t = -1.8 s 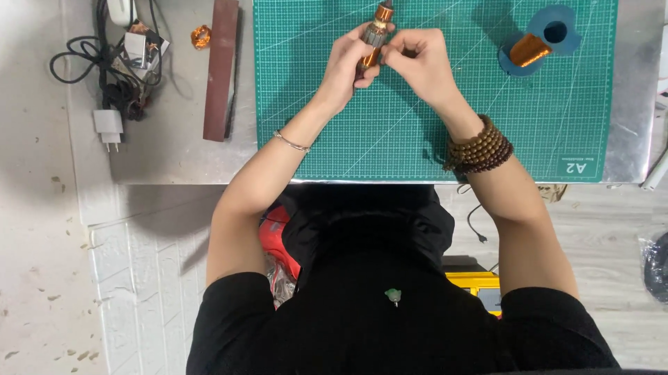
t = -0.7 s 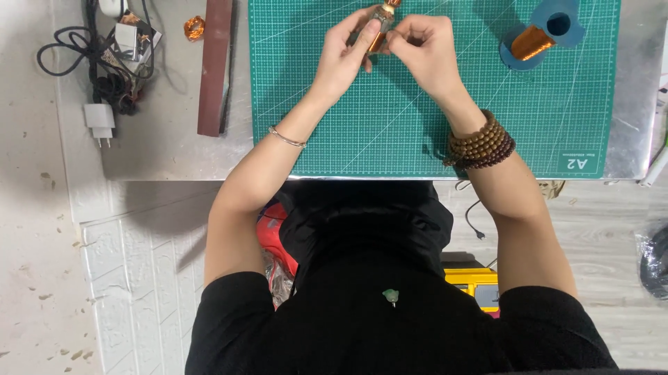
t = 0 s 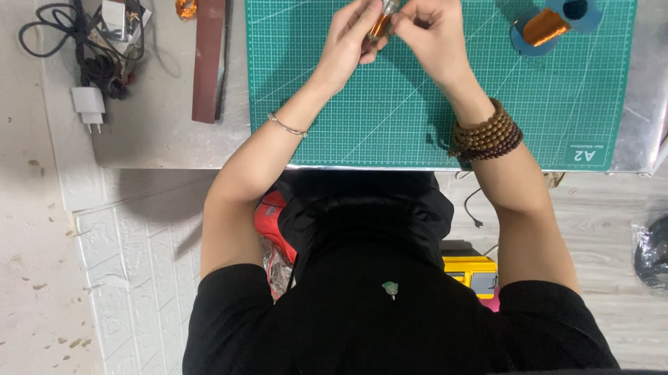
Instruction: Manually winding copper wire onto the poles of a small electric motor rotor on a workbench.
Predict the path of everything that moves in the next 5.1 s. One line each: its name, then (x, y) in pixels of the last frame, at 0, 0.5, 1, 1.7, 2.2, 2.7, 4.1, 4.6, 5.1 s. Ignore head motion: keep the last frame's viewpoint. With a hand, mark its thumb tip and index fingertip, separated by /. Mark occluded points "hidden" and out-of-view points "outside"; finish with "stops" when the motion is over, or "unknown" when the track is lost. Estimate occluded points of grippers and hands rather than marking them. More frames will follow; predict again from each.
small motor rotor with copper windings: (385, 12) (379, 21) (377, 23) (381, 14) (390, 7) (389, 7) (386, 12) (382, 13) (379, 14)
left hand: (381, 4)/(394, 15) (377, 8)/(384, 31) (380, 16)/(361, 37) (389, 11)/(409, 1) (386, 11)/outside (385, 7)/outside (373, 0)/(395, 17) (377, 15)/(399, 5) (373, 22)/outside
right hand: (388, 16)/(391, 36) (388, 17)/(390, 31) (383, 28)/(401, 40) (387, 25)/(387, 41) (386, 19)/(392, 43) (390, 23)/(393, 41) (393, 26)/(393, 40) (390, 26)/(389, 42) (385, 30)/(384, 47)

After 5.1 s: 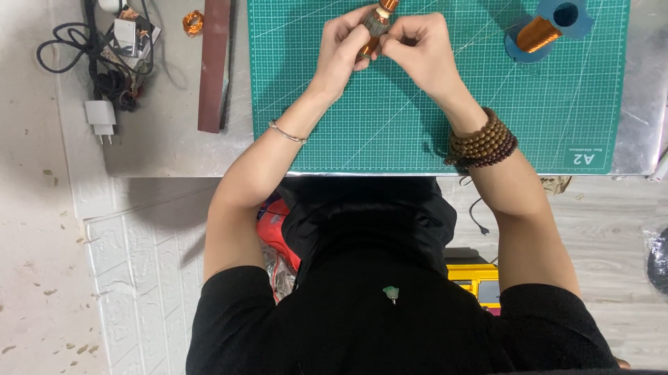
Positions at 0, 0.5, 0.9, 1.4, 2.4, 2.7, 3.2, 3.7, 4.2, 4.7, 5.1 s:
left hand: (370, 33)/(394, 11) (383, 24)/outside (378, 19)/(391, 27) (373, 16)/(385, 30) (377, 41)/(393, 27) (379, 41)/(390, 29) (379, 21)/(394, 2) (371, 15)/(387, 9) (384, 24)/(378, 32) (380, 23)/(390, 19) (385, 22)/(392, 4)
right hand: (381, 41)/(380, 57) (388, 33)/(389, 51) (388, 35)/(386, 51) (386, 36)/(390, 53) (384, 44)/(385, 61) (382, 45)/(385, 63) (388, 34)/(387, 52) (385, 29)/(389, 48) (388, 38)/(388, 51) (390, 28)/(398, 43) (390, 32)/(396, 48)

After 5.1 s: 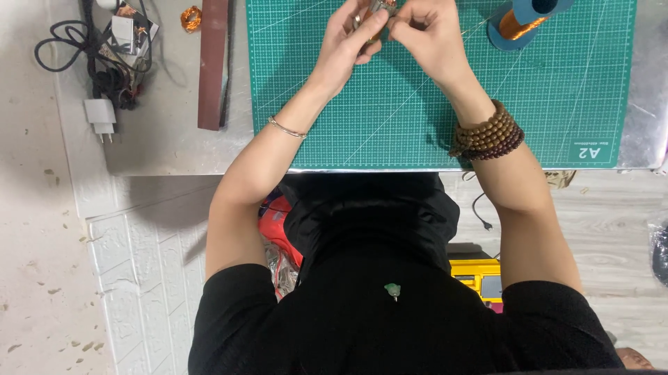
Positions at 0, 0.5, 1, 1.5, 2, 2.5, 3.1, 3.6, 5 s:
left hand: (386, 15)/outside (380, 11)/(393, 9) (374, 7)/(392, 18) (367, 24)/(378, 29) (372, 25)/(384, 29) (371, 23)/(391, 14) (380, 10)/outside (373, 8)/(387, 20) (372, 12)/(380, 13)
right hand: (391, 24)/(397, 40) (388, 23)/(388, 40) (388, 25)/(388, 40) (388, 31)/(390, 45) (385, 31)/(384, 47) (386, 33)/(385, 50) (387, 25)/(397, 44) (387, 30)/(388, 46) (389, 22)/(394, 36)

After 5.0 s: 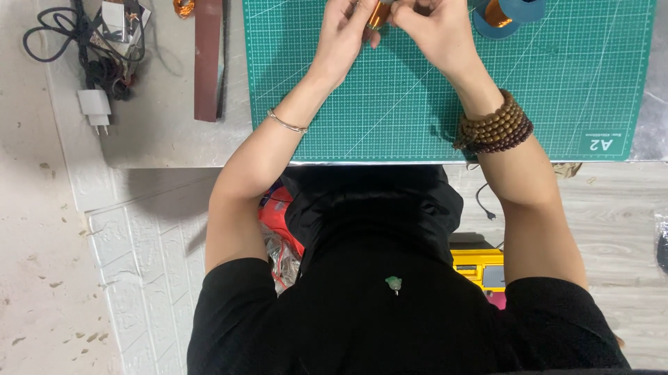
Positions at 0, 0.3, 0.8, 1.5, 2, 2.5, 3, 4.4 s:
left hand: outside outside/(388, 11) outside (394, 2)/outside outside outside/(381, 10) (377, 6)/(380, 11) outside/(386, 8)

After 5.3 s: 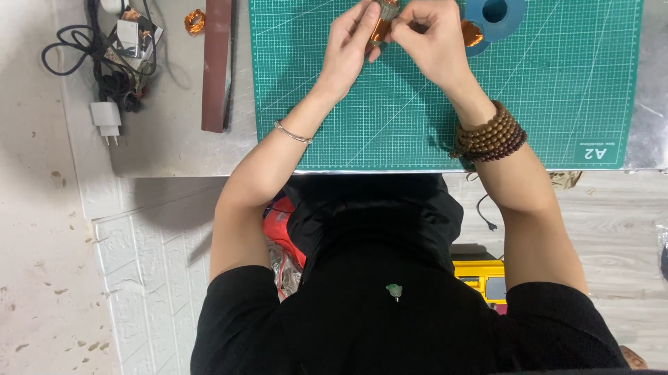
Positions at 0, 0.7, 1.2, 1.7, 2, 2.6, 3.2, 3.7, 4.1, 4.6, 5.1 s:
small motor rotor with copper windings: (385, 16) (381, 18) (379, 19) (385, 13) (386, 13) outside outside outside outside outside outside
blue spool of copper wire: (480, 25) (480, 25) (480, 25) (480, 25) (480, 25) (480, 25) (470, 25) (490, 26) (531, 31) (515, 9) (519, 3)
left hand: (377, 9)/(395, 16) (379, 19)/(394, 19) (375, 25)/(395, 17) (386, 18)/(398, 2) (388, 19)/outside (368, 1)/outside outside outside outside outside outside
right hand: (394, 23)/(390, 39) (389, 25)/(386, 43) (387, 33)/(383, 50) (388, 23)/(398, 46) (388, 22)/(387, 45) (425, 15)/(416, 8) (454, 19)/(475, 31) outside/(531, 27) outside/(567, 29) outside outside

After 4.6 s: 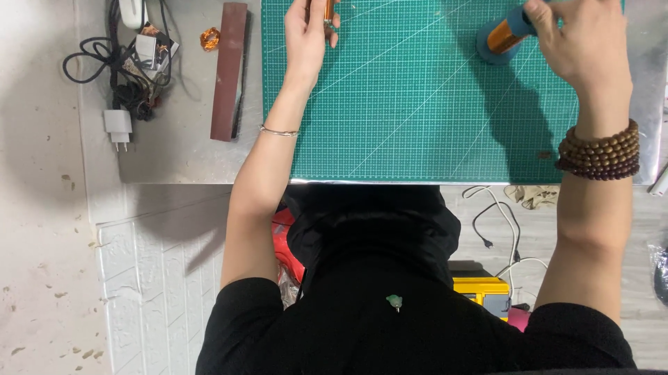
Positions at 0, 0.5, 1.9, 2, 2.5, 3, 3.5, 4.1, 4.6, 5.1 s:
small motor rotor with copper windings: (326, 6) (347, 7) (368, 20) (367, 20) (366, 18) (373, 17) (371, 18) (364, 24) stops
left hand: outside (344, 4)/(357, 7) (362, 15)/(378, 18) (361, 14)/(377, 17) (365, 16)/(380, 15) (368, 17)/(385, 11) (363, 16)/(378, 21) (361, 25)/(367, 36) (357, 32)/(354, 43) (358, 30)/(362, 43)
right hand: (529, 4)/(543, 16) (385, 19)/(388, 2) (377, 16)/(389, 32) (377, 16)/(389, 29) (374, 23)/(375, 34) (376, 21)/(385, 34) (378, 23)/(380, 33) (370, 32)/(368, 43) stops

